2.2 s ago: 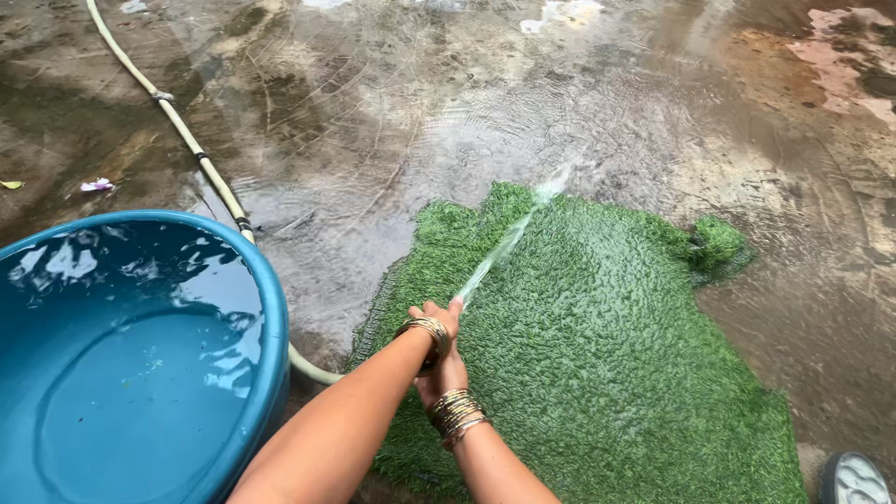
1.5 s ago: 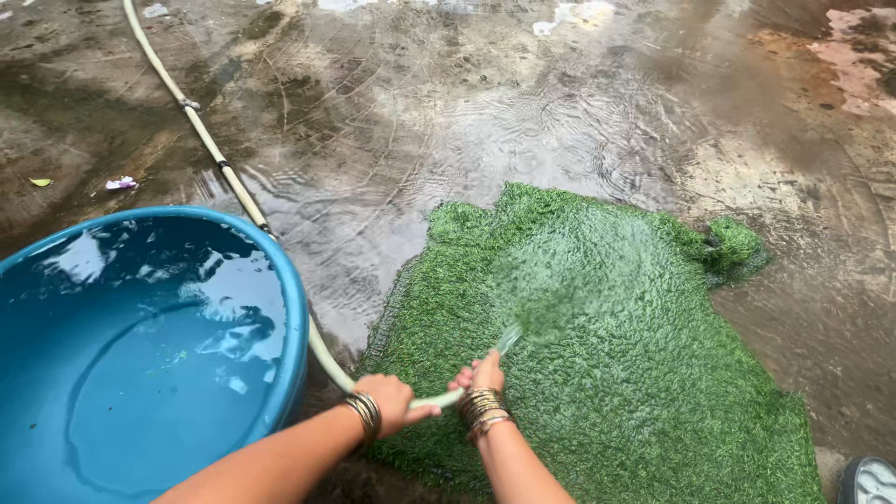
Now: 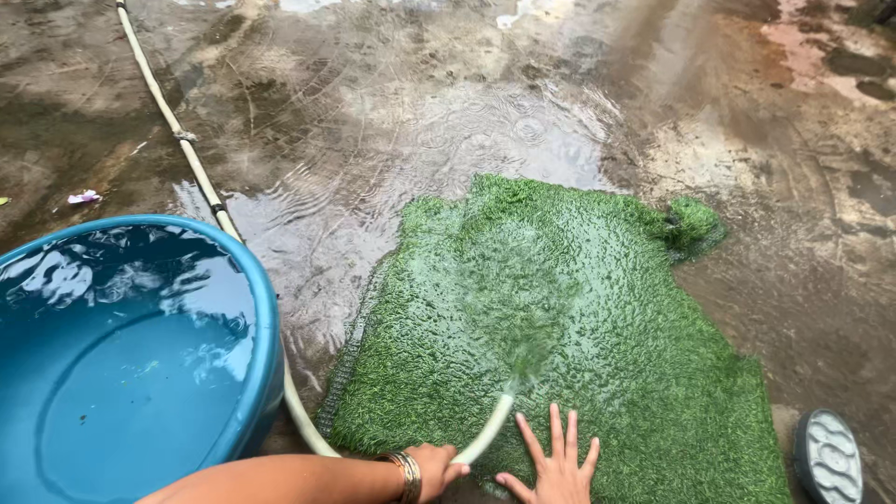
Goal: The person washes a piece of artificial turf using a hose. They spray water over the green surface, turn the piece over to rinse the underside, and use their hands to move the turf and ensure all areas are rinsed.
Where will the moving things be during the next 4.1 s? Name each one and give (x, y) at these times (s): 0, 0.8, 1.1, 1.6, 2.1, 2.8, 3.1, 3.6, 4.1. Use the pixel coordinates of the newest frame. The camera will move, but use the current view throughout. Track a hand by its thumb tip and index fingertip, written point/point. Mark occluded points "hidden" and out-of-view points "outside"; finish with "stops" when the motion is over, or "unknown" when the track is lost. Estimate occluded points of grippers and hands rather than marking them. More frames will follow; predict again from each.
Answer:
pale green garden hose: (232, 232) (262, 266) (246, 241) (215, 227) (267, 234) (217, 188) (226, 210) (260, 302) (267, 297)
piece of green artificial turf: (546, 343) (558, 237) (633, 287) stops
left hand: (468, 465)/(450, 463) (482, 405)/(467, 409) (482, 403)/(464, 411) (475, 398)/(459, 406) (495, 426)/(486, 441) (467, 396)/(456, 412) (471, 419)/(460, 443) (473, 404)/(470, 436) (477, 418)/(473, 455)
right hand: (497, 474)/(521, 415) (516, 320)/(525, 300) (525, 274)/(530, 286) (510, 309)/(492, 325) (511, 344)/(497, 373) (488, 346)/(474, 369) (495, 355)/(480, 376) (467, 342)/(465, 357) (479, 353)/(476, 371)

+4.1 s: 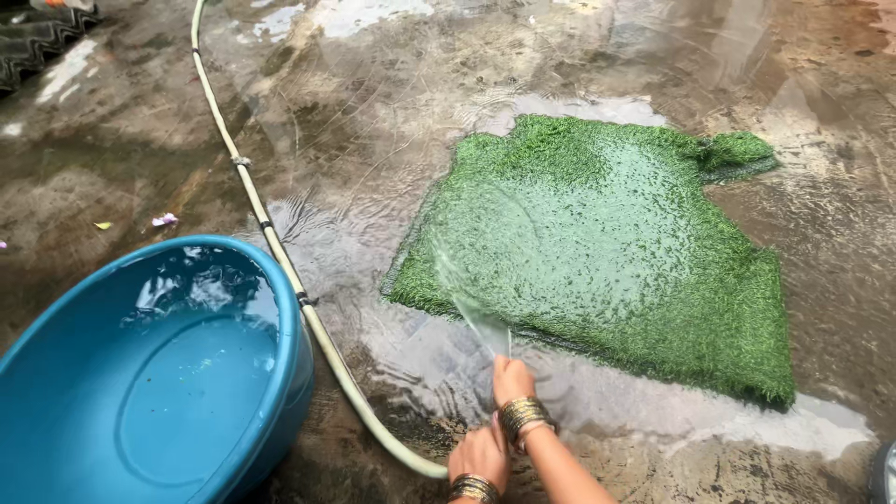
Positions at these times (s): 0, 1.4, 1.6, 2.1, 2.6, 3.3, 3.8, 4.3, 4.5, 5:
pale green garden hose: (302, 300) (280, 234) (276, 239) (316, 325) (300, 284) (352, 245) (353, 256) stops
left hand: (496, 414)/(495, 452) (485, 439)/(468, 461) (510, 399)/(503, 419) (482, 332)/(485, 340) (459, 372)/(448, 379) (506, 317)/(481, 337) (500, 326)/(479, 345) stops
right hand: (503, 353)/(502, 371) (532, 367)/(525, 387) (535, 362)/(527, 379) (564, 337)/(550, 362) (604, 324)/(590, 343) (702, 354)/(663, 356) (690, 359)/(659, 367) (682, 349)/(651, 357) (679, 329)/(650, 343) (670, 324)/(642, 334)

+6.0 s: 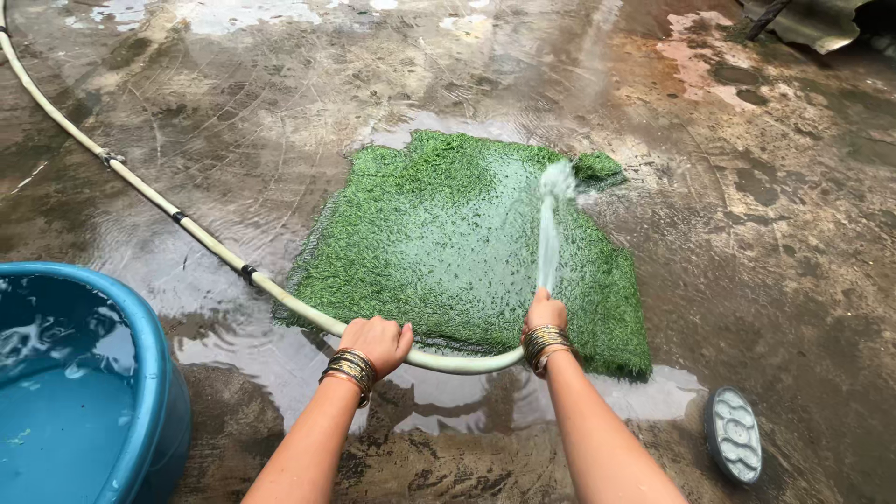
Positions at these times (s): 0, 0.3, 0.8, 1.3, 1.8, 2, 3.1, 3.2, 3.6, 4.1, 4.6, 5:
pale green garden hose: (248, 272) (249, 270) (249, 271) (250, 270) (251, 268) (250, 268) (245, 276) (246, 277) (244, 278) (227, 287) (197, 299) (195, 294)
left hand: (410, 325)/(389, 351) (411, 325)/(392, 348) (410, 322)/(392, 347) (412, 320)/(392, 345) (414, 318)/(395, 344) (413, 321)/(394, 346) (401, 339)/(383, 364) (399, 342)/(381, 368) (389, 350)/(371, 374) (383, 362)/(369, 382) (344, 406)/(339, 421) (348, 408)/(348, 403)
right hand: (544, 289)/(530, 312) (545, 293)/(531, 316) (552, 286)/(536, 305) (560, 288)/(543, 304) (566, 290)/(547, 307) (563, 291)/(546, 309) (526, 294)/(515, 314) (522, 293)/(513, 316) (510, 300)/(503, 324) (521, 291)/(508, 310) (476, 302)/(470, 322) (489, 298)/(481, 322)

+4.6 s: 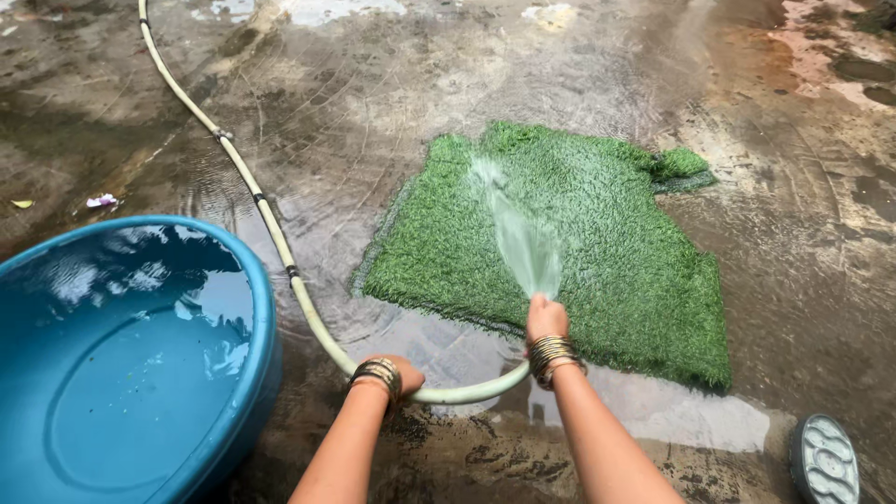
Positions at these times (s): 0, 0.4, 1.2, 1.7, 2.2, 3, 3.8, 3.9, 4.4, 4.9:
left hand: (412, 381)/(406, 395) (416, 382)/(415, 379) unknown
right hand: (541, 296)/(533, 315) (556, 292)/(545, 316) (514, 319)/(510, 344) (520, 314)/(512, 345) (500, 328)/(499, 358) (537, 307)/(526, 334) (533, 305)/(531, 325) (538, 305)/(536, 324) (557, 310)/(545, 330) (554, 308)/(549, 326)

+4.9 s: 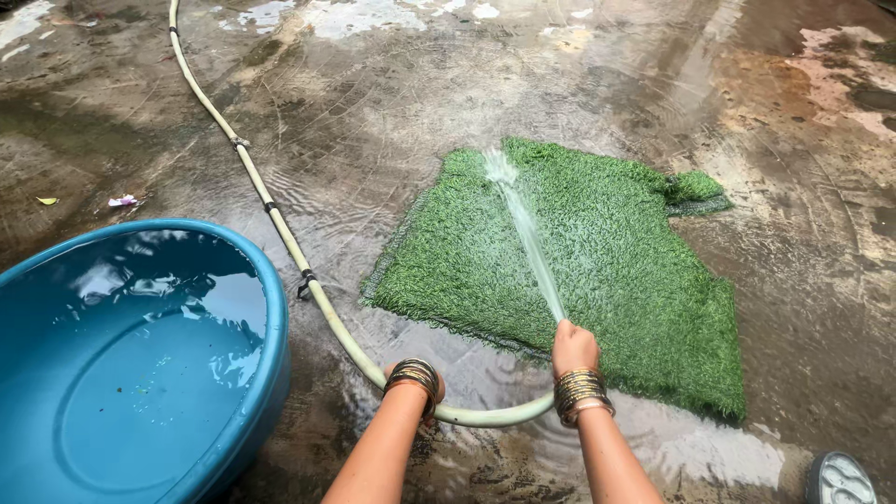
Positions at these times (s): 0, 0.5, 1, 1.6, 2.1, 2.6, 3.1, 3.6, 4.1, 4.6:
pale green garden hose: (308, 276) (308, 275) (313, 276) (316, 278) (315, 279) (326, 277) (336, 288) (329, 285) (330, 280) (333, 278)
left hand: (432, 404)/(430, 398) (431, 406)/(430, 399) (438, 389)/(438, 393) (513, 401)/(479, 436) (524, 415)/(496, 436) (531, 419)/(526, 433) (532, 441)/(510, 460) (515, 478)/(494, 493) (543, 468)/(520, 476) (551, 458)/(534, 453)
right hand: (567, 322)/(562, 340) (565, 322)/(560, 342) (584, 318)/(572, 340) (590, 317)/(572, 338) (582, 328)/(570, 341) (568, 339)/(553, 356) (575, 362)/(555, 380) (564, 399)/(547, 413) (608, 411)/(584, 421) (630, 425)/(605, 427)

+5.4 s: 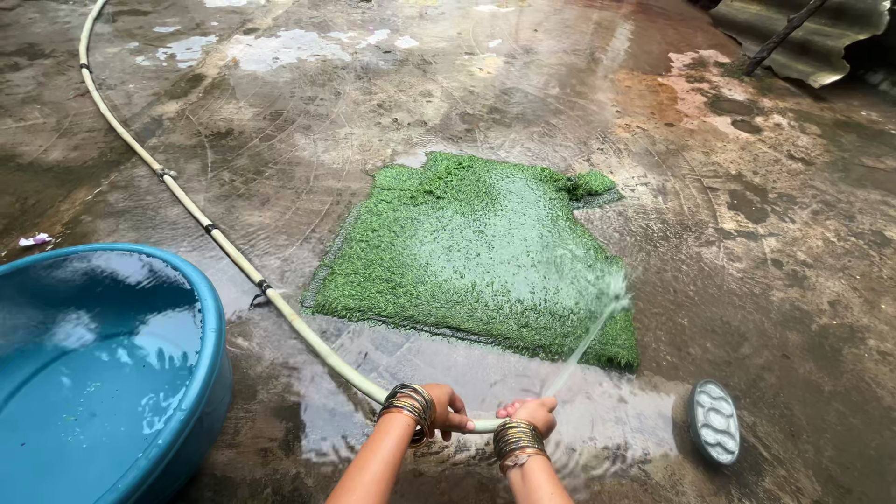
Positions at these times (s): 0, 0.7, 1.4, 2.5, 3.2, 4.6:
pale green garden hose: (263, 286) (259, 287) (255, 288) (217, 272) (206, 274) (197, 272)
left hand: (471, 429)/(458, 430) (471, 423)/(460, 427) (464, 424)/(449, 425) (310, 355)/(313, 345) (372, 359)/(320, 374) (349, 362)/(314, 389)
right hand: (551, 402)/(526, 404) (540, 373)/(523, 383) (530, 353)/(516, 365) (502, 268)/(494, 288) (499, 292)/(490, 309) (477, 291)/(468, 309)

